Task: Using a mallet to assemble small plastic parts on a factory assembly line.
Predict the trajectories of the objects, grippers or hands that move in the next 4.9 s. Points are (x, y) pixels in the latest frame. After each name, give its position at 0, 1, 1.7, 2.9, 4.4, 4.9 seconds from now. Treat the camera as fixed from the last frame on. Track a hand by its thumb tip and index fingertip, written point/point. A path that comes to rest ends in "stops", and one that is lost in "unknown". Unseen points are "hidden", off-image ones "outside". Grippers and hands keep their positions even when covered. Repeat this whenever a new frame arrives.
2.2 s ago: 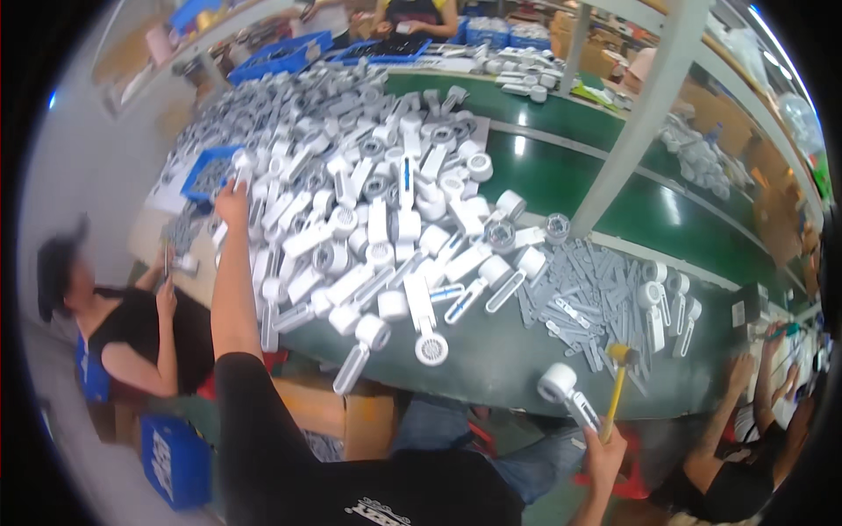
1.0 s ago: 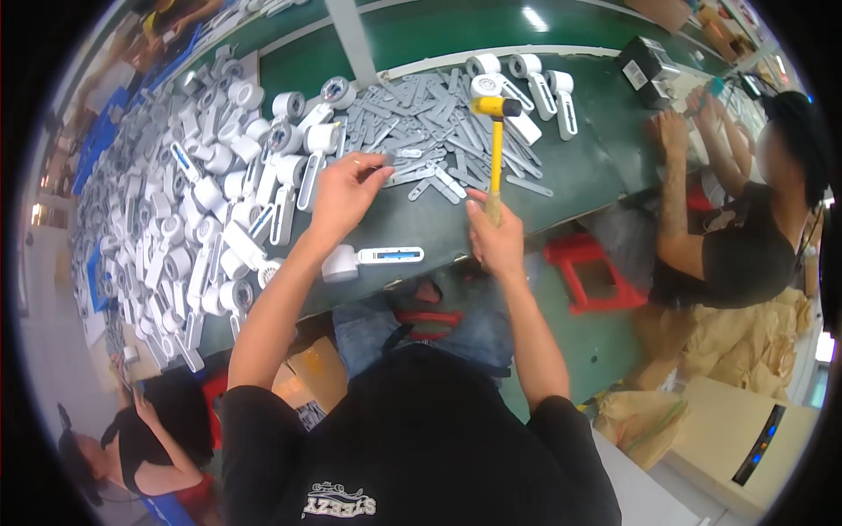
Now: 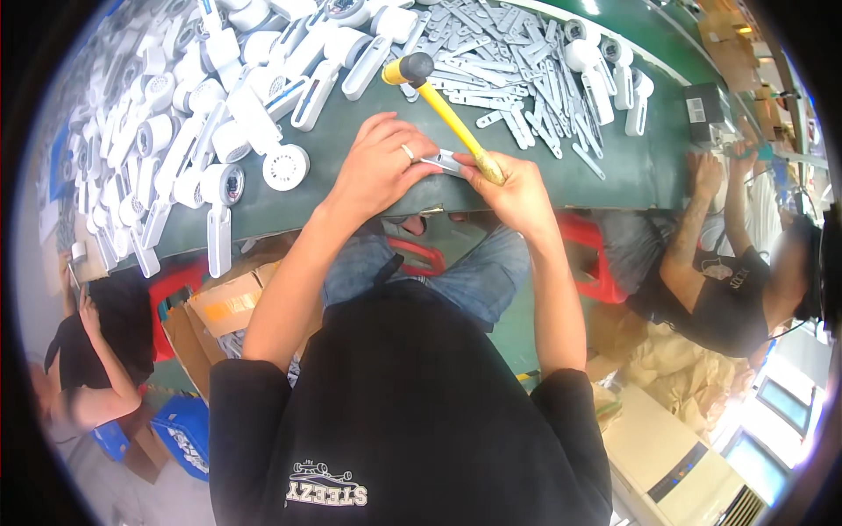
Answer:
yellow mallet: (447, 116) (501, 106) (502, 208) (515, 193) (518, 116) (524, 107)
white handheld fan body: (424, 158) (442, 154) (441, 154) (457, 151) (71, 155) hidden
left hand: (434, 169)/(432, 146) (443, 167)/(461, 160) (443, 162)/(457, 156) (411, 179)/(428, 165) (74, 162)/(65, 173) (107, 160)/(104, 165)
right hand: (462, 172)/(457, 160) (482, 160)/(481, 159) (507, 278)/(519, 239) (501, 268)/(515, 224) (518, 156)/(517, 136) (522, 157)/(521, 136)

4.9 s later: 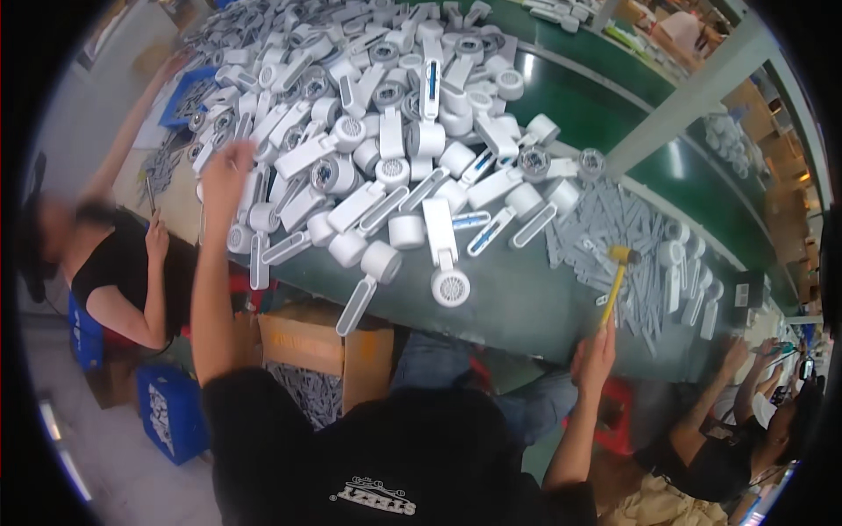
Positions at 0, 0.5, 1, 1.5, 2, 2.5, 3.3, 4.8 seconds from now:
yellow mallet: (614, 289) (601, 281) (613, 300) (718, 313) (735, 340) (601, 324) (563, 317) (604, 325)
white handheld fan body: (367, 285) (349, 278) (296, 57) hidden hidden hidden hidden hidden
white handheld fan body: (712, 308) (712, 308) (712, 308) (716, 311) (719, 326) (571, 344) (558, 333) (558, 334)
left hand: (251, 152)/(243, 152) (341, 302)/(325, 283) (266, 67)/(252, 71) (246, 101)/(236, 86) (462, 329)/(477, 306) (550, 346)/(563, 329) (558, 346)/(563, 339) (554, 346)/(561, 333)
right hand: (601, 330)/(604, 310) (592, 323)/(593, 301) (591, 324)/(592, 303) (687, 330)/(703, 331) (697, 356)/(695, 357) (575, 360)/(588, 345) (567, 366)/(573, 345) (568, 347)/(575, 334)

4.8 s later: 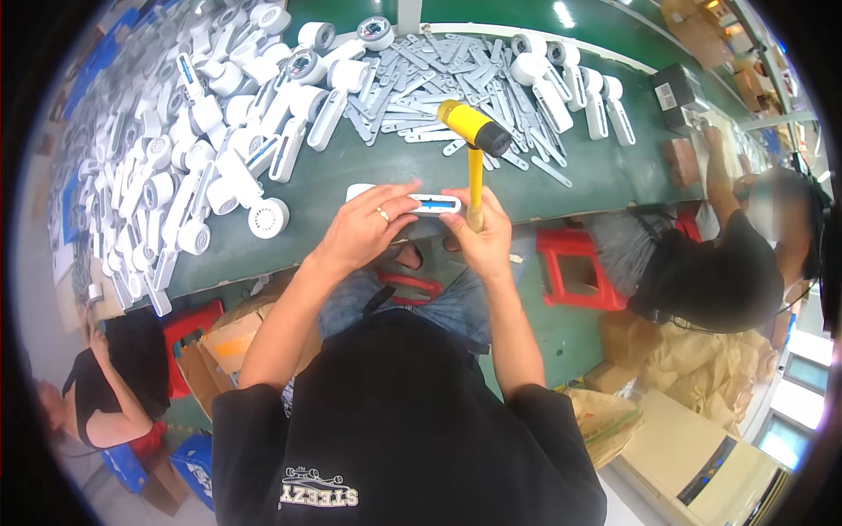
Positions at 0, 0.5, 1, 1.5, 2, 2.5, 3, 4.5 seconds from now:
yellow mallet: (475, 171) (485, 155) (474, 159) (491, 182) (437, 153) (436, 158) (460, 144) (510, 220)
white handheld fan body: (405, 203) (405, 204) (394, 204) (387, 200) (389, 202) (392, 201) (403, 201) (419, 200)
left hand: (414, 219)/(412, 201) (406, 215)/(408, 196) (453, 209)/(462, 185) (428, 207)/(454, 197) (401, 211)/(392, 174) (404, 209)/(397, 186) (403, 211)/(404, 197) (404, 199)/(428, 194)
right hand: (443, 214)/(446, 196) (483, 200)/(491, 182) (508, 202)/(507, 190) (438, 236)/(438, 223) (437, 202)/(434, 197) (444, 205)/(439, 200) (443, 202)/(440, 202) (503, 287)/(507, 253)

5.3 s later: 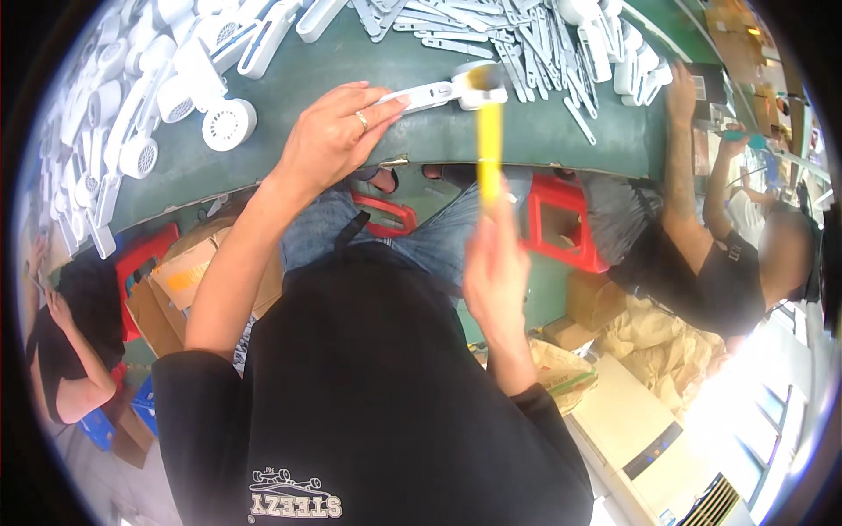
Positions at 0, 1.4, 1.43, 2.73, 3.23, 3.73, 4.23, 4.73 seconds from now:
yellow mallet: (489, 142) (702, 118) (699, 119) (549, 69) (514, 44) (450, 39) (474, 53) (518, 157)
white handheld fan body: (445, 92) (180, 58) (143, 53) hidden hidden hidden hidden hidden
white handheld fan body: hidden (681, 94) (673, 89) (392, 93) (393, 88) (397, 96) (402, 96) (402, 90)
gray plastic cover strip: hidden hidden hidden (464, 38) (435, 88) (426, 100) (428, 100) (435, 99)
left hand: (387, 118)/(402, 101) (198, 127)/(176, 104) (140, 134)/(116, 120) (437, 56)/(441, 47) (406, 100)/(416, 61) (397, 102)/(401, 81) (405, 102)/(423, 92) (408, 101)/(433, 97)
right hand: (481, 226)/(498, 180) (654, 116)/(647, 129) (648, 121)/(641, 129) (509, 105)/(507, 99) (464, 99)/(460, 101) (445, 103)/(450, 96) (445, 100)/(442, 107) (507, 229)/(520, 187)

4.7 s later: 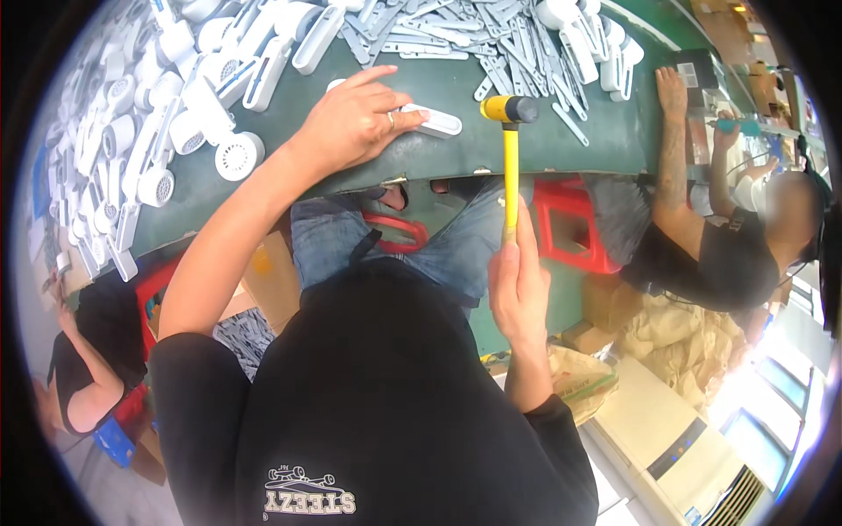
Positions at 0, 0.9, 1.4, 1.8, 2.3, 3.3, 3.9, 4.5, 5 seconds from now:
yellow mallet: (510, 168) (511, 155) (504, 152) (488, 157) (478, 151) (644, 93) (666, 118) (465, 79) (474, 83)
white handheld fan body: (399, 113) (453, 112) (450, 111) (449, 114) (455, 109) (451, 119) (447, 124) (84, 161) (56, 153)
white handheld fan body: (629, 68) (629, 68) (629, 68) (629, 68) (629, 68) (629, 68) (623, 94) (415, 113) (422, 115)
left hand: (404, 124)/(427, 118) (397, 143)/(425, 123) (396, 136)/(415, 119) (398, 136)/(417, 121) (399, 134)/(417, 120) (395, 143)/(404, 103) (387, 151)/(409, 130) (92, 219)/(78, 219) (59, 155)/(56, 157)
right hand: (506, 238)/(516, 197) (507, 230)/(514, 190) (496, 232)/(510, 188) (492, 236)/(507, 192) (486, 230)/(505, 185) (607, 123)/(630, 116) (625, 143)/(634, 137) (470, 135)/(471, 122) (472, 141)/(476, 127)

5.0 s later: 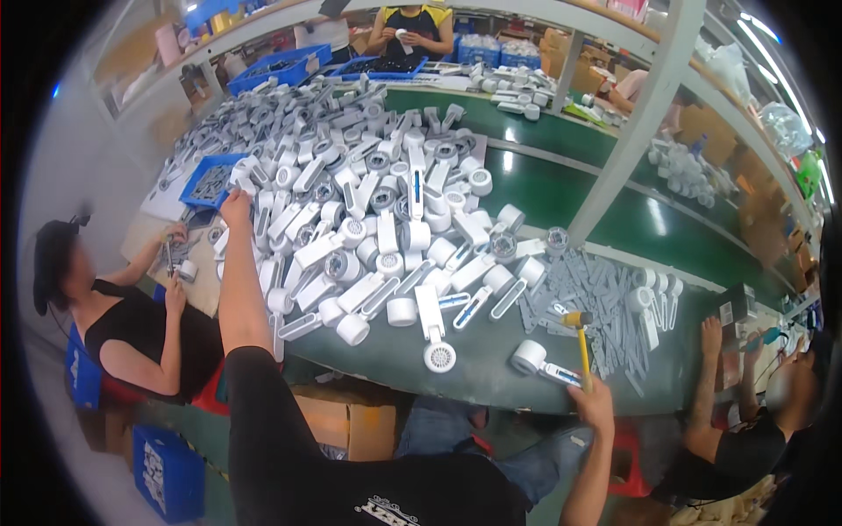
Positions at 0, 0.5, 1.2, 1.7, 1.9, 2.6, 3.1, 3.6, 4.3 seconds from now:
yellow mallet: (583, 350) (575, 353) (609, 342) (574, 351) (633, 369) (584, 341) (591, 346) (598, 409) (595, 409)
white handheld fan body: (547, 367) (542, 365) (540, 364) (526, 361) (546, 366) (540, 368) (540, 363) (546, 366) (552, 370)
gray plastic cover strip: hidden hidden hidden hidden (585, 386) (559, 375) (559, 373) (564, 375) (563, 383)
left hand: (250, 188)/(243, 184) (376, 215)/(375, 195) (547, 300)/(548, 297) (529, 383)/(539, 358) (538, 381)/(557, 351) (541, 376)/(551, 369) (550, 378)/(563, 375) stops
right hand: (571, 390)/(575, 380) (567, 392)/(575, 375) (578, 381)/(582, 369) (551, 398)/(541, 396) (596, 395)/(590, 393) (566, 379)/(566, 372) (567, 378)/(563, 375) (586, 452)/(598, 429) (586, 451)/(596, 430)

